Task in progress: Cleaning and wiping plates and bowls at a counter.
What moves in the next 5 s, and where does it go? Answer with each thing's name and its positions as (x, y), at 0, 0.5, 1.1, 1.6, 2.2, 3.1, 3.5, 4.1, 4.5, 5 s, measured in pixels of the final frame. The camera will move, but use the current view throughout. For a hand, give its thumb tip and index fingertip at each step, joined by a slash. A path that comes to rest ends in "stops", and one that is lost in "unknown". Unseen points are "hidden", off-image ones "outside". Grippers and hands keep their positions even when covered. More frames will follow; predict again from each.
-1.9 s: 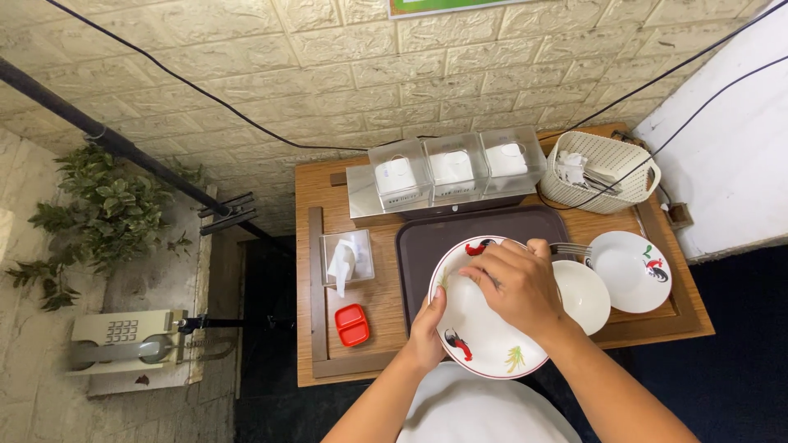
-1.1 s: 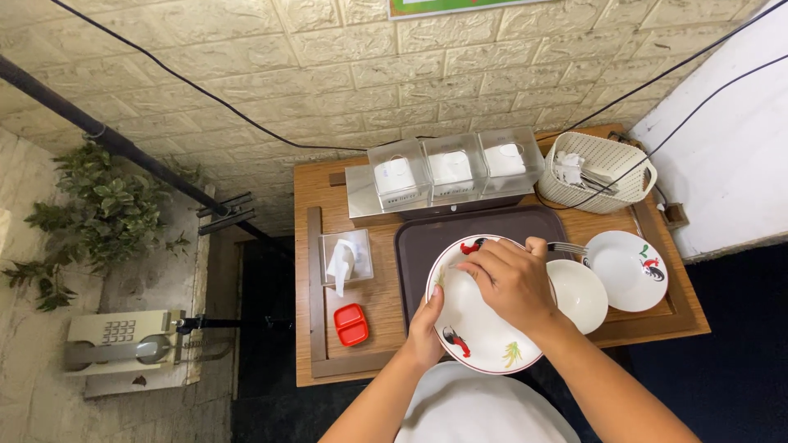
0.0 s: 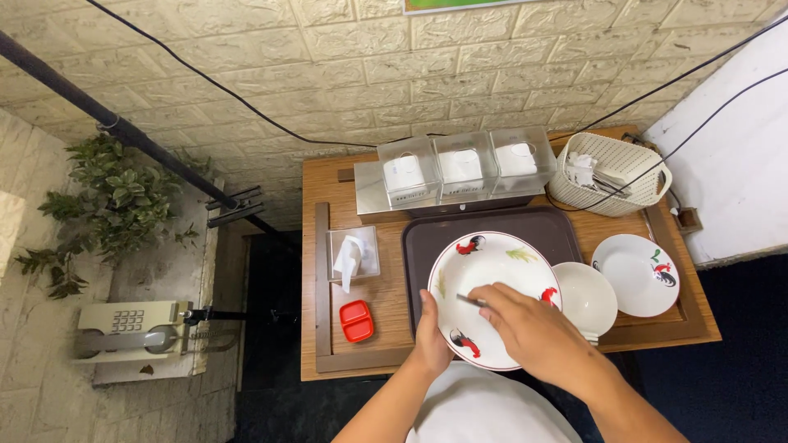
white rooster-pattern deep plate: (494, 300) (483, 291) (486, 294) (482, 290) (479, 291) (478, 293) (482, 294) (486, 305) stops
metal fork: (523, 317) (491, 335) (491, 336) (487, 327) (487, 336) (485, 335) (519, 324) (522, 266) (521, 261) (517, 250)
left hand: (429, 291)/(468, 279) (418, 292)/(453, 275) (419, 290)/(453, 273) (416, 289)/(452, 273) (416, 287)/(450, 271) (417, 292)/(450, 275) (414, 293)/(450, 278) (436, 310)/(465, 292) stops
right hand: (483, 309)/(476, 292) (466, 331)/(459, 328) (466, 332)/(454, 325) (460, 326)/(457, 325) (457, 323)/(449, 319) (454, 324)/(447, 322) (471, 315)/(466, 304) (478, 278)/(475, 276) stops

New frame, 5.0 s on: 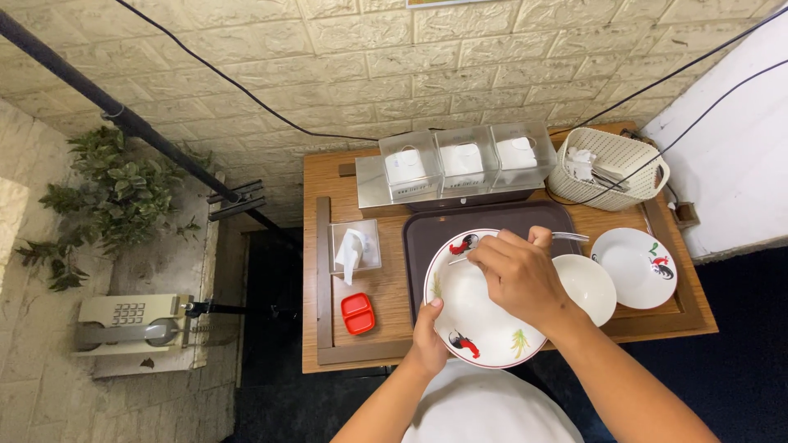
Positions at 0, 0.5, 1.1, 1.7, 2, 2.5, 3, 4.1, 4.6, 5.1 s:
white rooster-pattern deep plate: (489, 298) (487, 297) (487, 297) (489, 303) (490, 298) (473, 296) (474, 297) (485, 296) (464, 280) (463, 284)
metal fork: (520, 242) (514, 249) (517, 248) (520, 251) (519, 250) (541, 264) (539, 263) (522, 288) (570, 281) (552, 299)
left hand: (437, 301)/(469, 289) (434, 300)/(464, 289) (435, 301)/(463, 289) (436, 301)/(467, 290) (436, 300)/(468, 292) (416, 290)/(452, 276) (415, 282)/(452, 269) (437, 290)/(465, 280) (431, 294)/(438, 252) (434, 311)/(434, 257)
right hand: (483, 266)/(473, 267) (480, 268)/(471, 271) (480, 272)/(472, 274) (479, 272)/(472, 276) (479, 267)/(476, 269) (493, 268)/(492, 260) (499, 262)/(495, 250) (492, 293)/(484, 289) (526, 277)/(521, 269) (515, 294)/(508, 294)

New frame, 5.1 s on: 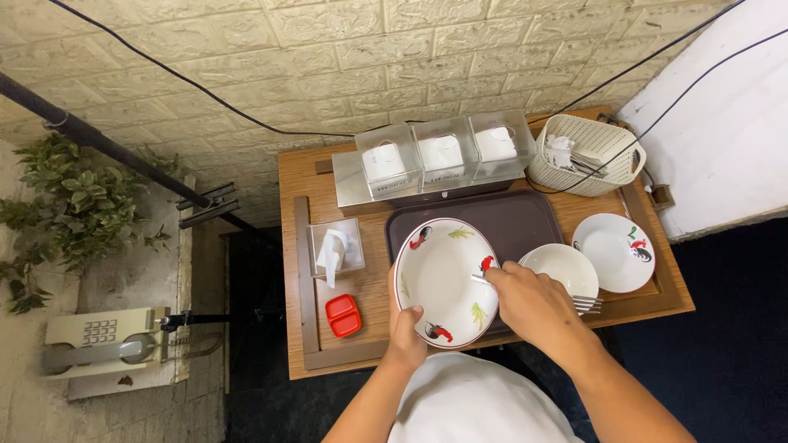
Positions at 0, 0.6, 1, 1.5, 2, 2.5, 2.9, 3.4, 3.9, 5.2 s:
white rooster-pattern deep plate: (447, 283) (441, 281) (481, 275) (541, 254) (586, 253) (617, 260) (603, 263) (541, 248) (519, 253) (492, 201)
metal fork: (537, 293) (536, 263) (647, 243) (619, 178) hidden hidden hidden hidden hidden hidden
crumpled white tissue: hidden hidden hidden hidden hidden hidden hidden (587, 198) (500, 231) (526, 208)
left hand: (419, 314)/(416, 257) (401, 297)/(414, 267) (442, 278)/(457, 262) (507, 257)/(517, 247) (543, 260)/(552, 246) (561, 260)/(581, 242) (550, 269)/(571, 251) (514, 275)/(521, 247) (485, 280)/(492, 245) (477, 215)/(463, 189)
right hand: (500, 289)/(493, 289) (525, 268)/(520, 257) (663, 245)/(669, 246) (649, 188)/(651, 189) (627, 203)/(638, 190) (603, 212)/(596, 204) (594, 208)/(587, 197) (597, 204)/(598, 181) (514, 244)/(508, 227) (527, 219)/(515, 212)

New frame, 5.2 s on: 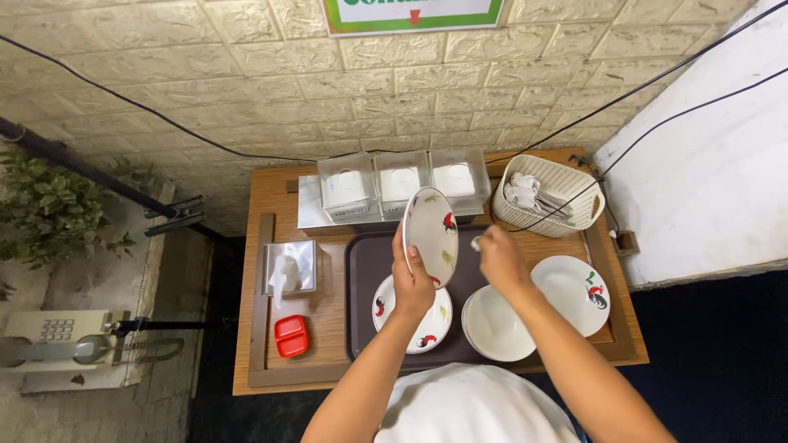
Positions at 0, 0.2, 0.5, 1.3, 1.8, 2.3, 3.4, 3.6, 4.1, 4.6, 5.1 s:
white rooster-pattern deep plate: (431, 236) (432, 242) (423, 250) (457, 269) (430, 259) (431, 262) (472, 288) (457, 285) (445, 264) (433, 268) (422, 275)
crumpled white tissue: (477, 244) (454, 236) (478, 230) (457, 228) (459, 268) (455, 263) (468, 230) (471, 223) (430, 301) (476, 273) (519, 301)
left hand: (411, 249)/(406, 221) (410, 251)/(404, 222) (407, 258)/(400, 228) (412, 268)/(424, 241) (379, 262)/(400, 241) (383, 265)/(398, 243) (407, 280)/(441, 266) (405, 280)/(433, 262) (381, 269)/(414, 264) (377, 270)/(402, 250) (369, 274)/(397, 259)
right hand: (477, 255)/(466, 247) (472, 235)/(467, 228) (476, 234)/(473, 230) (452, 237)/(447, 229) (456, 304)/(450, 284) (452, 286)/(453, 262) (421, 322)/(416, 275) (444, 278)/(451, 233) (439, 332)/(414, 307) (461, 308)/(457, 287) (517, 297)/(510, 299)

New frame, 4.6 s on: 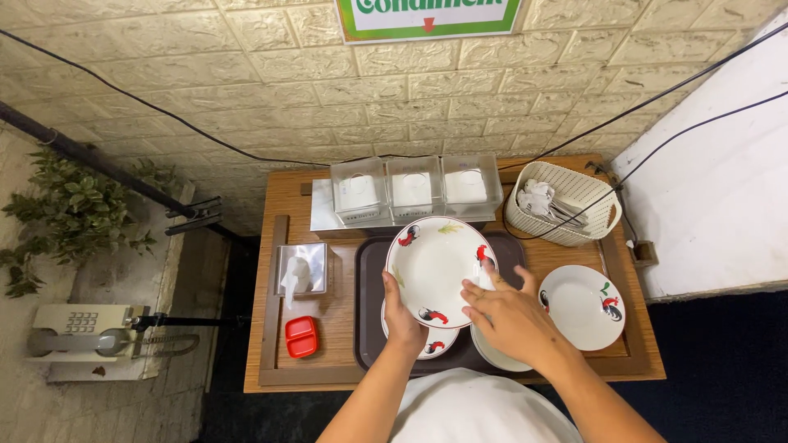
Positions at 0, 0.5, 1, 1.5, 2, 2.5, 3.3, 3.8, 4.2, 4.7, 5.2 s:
white rooster-pattern deep plate: (441, 272) (430, 278) (588, 309) (578, 306) (576, 301) (583, 301) stops
crumpled white tissue: (484, 278) (527, 307) hidden hidden hidden (540, 293) hidden hidden (457, 297) (410, 307) (372, 333)
white rooster-pattern deep plate: (420, 325) (420, 325) (420, 325) (420, 325) (420, 325) (424, 310) (433, 306) (427, 305) (409, 305) (419, 312) (395, 302)
left hand: (385, 272)/(410, 252) (378, 276)/(405, 262) (556, 284)/(549, 279) (552, 288)/(549, 269) (544, 292)/(546, 261) (468, 284)/(461, 279) (400, 317)/(389, 317) (391, 301)/(386, 300) (386, 283)/(410, 277) (385, 288)/(419, 280) (352, 295)/(389, 275)
right hand: (468, 312)/(465, 291) (526, 303)/(519, 305) (627, 321)/(621, 332) (608, 319)/(608, 331) (605, 317)/(608, 326) (521, 291)/(532, 299) (454, 295)/(468, 293) (444, 292)/(451, 299) (436, 300)/(429, 299) (423, 322)/(414, 284) (375, 369)/(377, 337)

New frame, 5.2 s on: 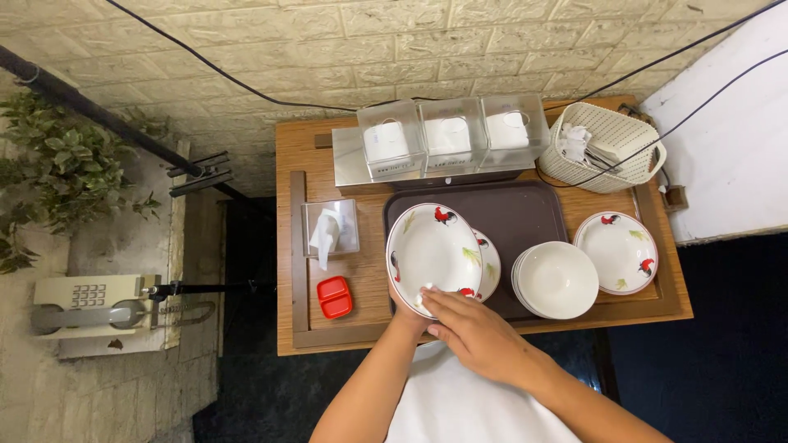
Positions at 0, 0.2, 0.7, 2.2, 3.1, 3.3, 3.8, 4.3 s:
crumpled white tissue: (426, 294) (417, 282) (440, 264) (408, 264) (416, 221) (453, 219) (405, 289) (478, 265)
white rooster-pattern deep plate: (433, 261) (431, 261) (431, 289) (441, 267) (445, 278) (426, 272) (433, 263) (411, 267)
left hand: (395, 255)/(432, 233) (397, 260)/(430, 237) (386, 288)/(422, 257) (394, 277)/(409, 247) (396, 271)/(414, 230) (386, 260)/(426, 229) (396, 264)/(435, 250) (385, 275)/(419, 253)
right hand: (435, 331)/(431, 298) (424, 329)/(412, 292) (426, 330)/(434, 281) (413, 315)/(416, 258) (409, 296)/(398, 244) (438, 274)/(434, 232) (408, 365)/(395, 303) (487, 287)/(460, 282)

